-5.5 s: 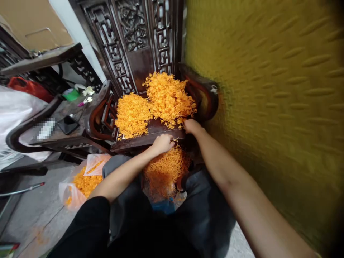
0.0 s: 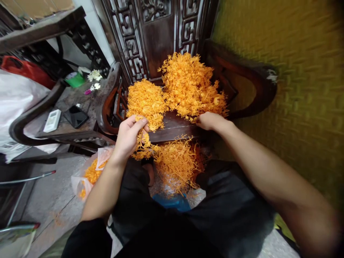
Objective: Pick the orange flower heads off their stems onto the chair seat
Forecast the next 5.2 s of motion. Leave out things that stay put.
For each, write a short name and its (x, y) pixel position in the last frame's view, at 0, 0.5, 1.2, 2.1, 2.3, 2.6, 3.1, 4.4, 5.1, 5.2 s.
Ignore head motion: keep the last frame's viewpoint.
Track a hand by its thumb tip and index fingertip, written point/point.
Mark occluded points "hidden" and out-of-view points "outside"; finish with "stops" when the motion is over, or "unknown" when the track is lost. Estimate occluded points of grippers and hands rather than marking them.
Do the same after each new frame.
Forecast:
orange flower sprig: (143, 143) (168, 135) (166, 139) (157, 149) (155, 146) (156, 150) (156, 179) (153, 150) (151, 134) (164, 138)
left hand: (148, 119)/(146, 126) (165, 130)/(158, 138) (166, 132)/(155, 139) (163, 143)/(154, 148) (161, 139)/(157, 144) (159, 125)/(156, 131) (154, 135)/(138, 157) (147, 110)/(144, 132) (127, 110)/(136, 125) (128, 110)/(137, 124)

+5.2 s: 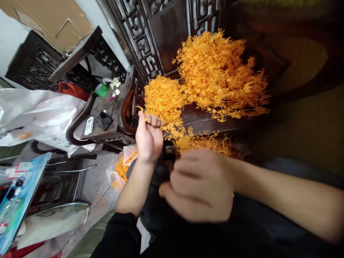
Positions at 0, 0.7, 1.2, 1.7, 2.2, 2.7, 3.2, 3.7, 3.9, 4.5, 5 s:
orange flower sprig: (177, 135) (173, 132) (158, 138) (170, 130) (169, 138) (166, 131) (161, 127) (170, 121) (173, 123) (170, 150) (166, 153)
left hand: (139, 110)/(148, 123) (141, 117)/(143, 131) (121, 117)/(127, 131) (91, 122)/(135, 128) (168, 121)/(165, 123) (164, 111)/(162, 121) (153, 110)/(151, 112) (169, 115)/(163, 118) (173, 116)/(166, 122) (174, 122)/(171, 132) (169, 126)/(170, 135)
right hand: (166, 190)/(167, 183) (163, 141)/(171, 141) (167, 137)/(162, 140) (174, 114)/(180, 122) (168, 127)/(182, 135) (174, 119)/(182, 127) (177, 132)/(181, 126) (167, 120)/(177, 121) (169, 119)/(181, 131) (202, 110)/(190, 110) (219, 76)/(225, 86)

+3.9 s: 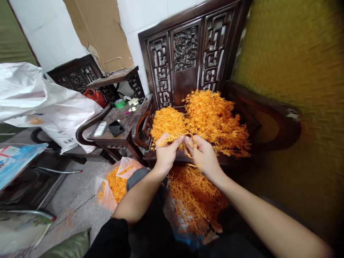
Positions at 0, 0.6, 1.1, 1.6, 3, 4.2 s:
orange flower sprig: (184, 142) (176, 162) (174, 163) (177, 168) (190, 154) (168, 203)
left hand: (186, 137)/(178, 140) (184, 141)/(179, 149) (181, 143)/(178, 151) (174, 139)/(172, 147) (179, 140)/(183, 142) (183, 183)/(189, 201)
right hand: (183, 138)/(187, 150) (207, 137)/(198, 136) (217, 121)/(221, 128) (220, 116)/(220, 125) (195, 135)/(189, 131) (161, 121)/(163, 124)

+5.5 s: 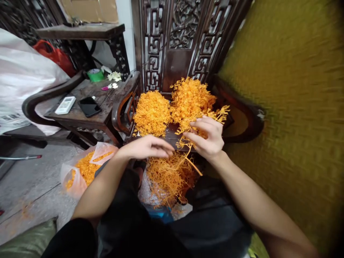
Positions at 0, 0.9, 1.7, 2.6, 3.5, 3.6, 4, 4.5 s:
orange flower sprig: (202, 129) (189, 148) (199, 126) (205, 124) (204, 127) (205, 126) (223, 129) (210, 122)
left hand: (170, 154)/(176, 150) (174, 144)/(173, 135) (176, 147)/(174, 150) (182, 136)/(178, 139) (181, 133)/(178, 132) (182, 134)/(178, 133) (185, 141)/(183, 144) unknown
right hand: (186, 135)/(183, 134) (176, 140)/(177, 133) (180, 126)/(181, 129) (184, 123)/(183, 128) (184, 124)/(181, 128) (184, 124)/(182, 131) (205, 110)/(207, 119) (182, 128)/(184, 136)

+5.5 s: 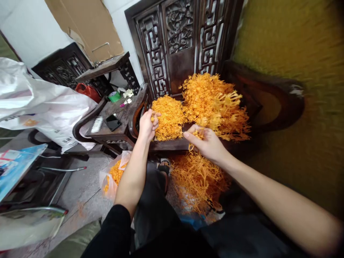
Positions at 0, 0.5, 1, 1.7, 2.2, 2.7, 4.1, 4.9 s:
orange flower sprig: (212, 118) (210, 120) (213, 121) (193, 139) (214, 120) (204, 116) (201, 124) (200, 129)
left hand: (156, 108)/(156, 115) (184, 127)/(177, 134) (177, 121)/(176, 123) unknown
right hand: (182, 132)/(188, 138) (185, 126)/(180, 125) (179, 131)/(180, 133) (187, 147)/(190, 148) (192, 129)/(190, 124) (193, 120)/(194, 124) (189, 138)/(197, 141) (194, 119)/(195, 127)

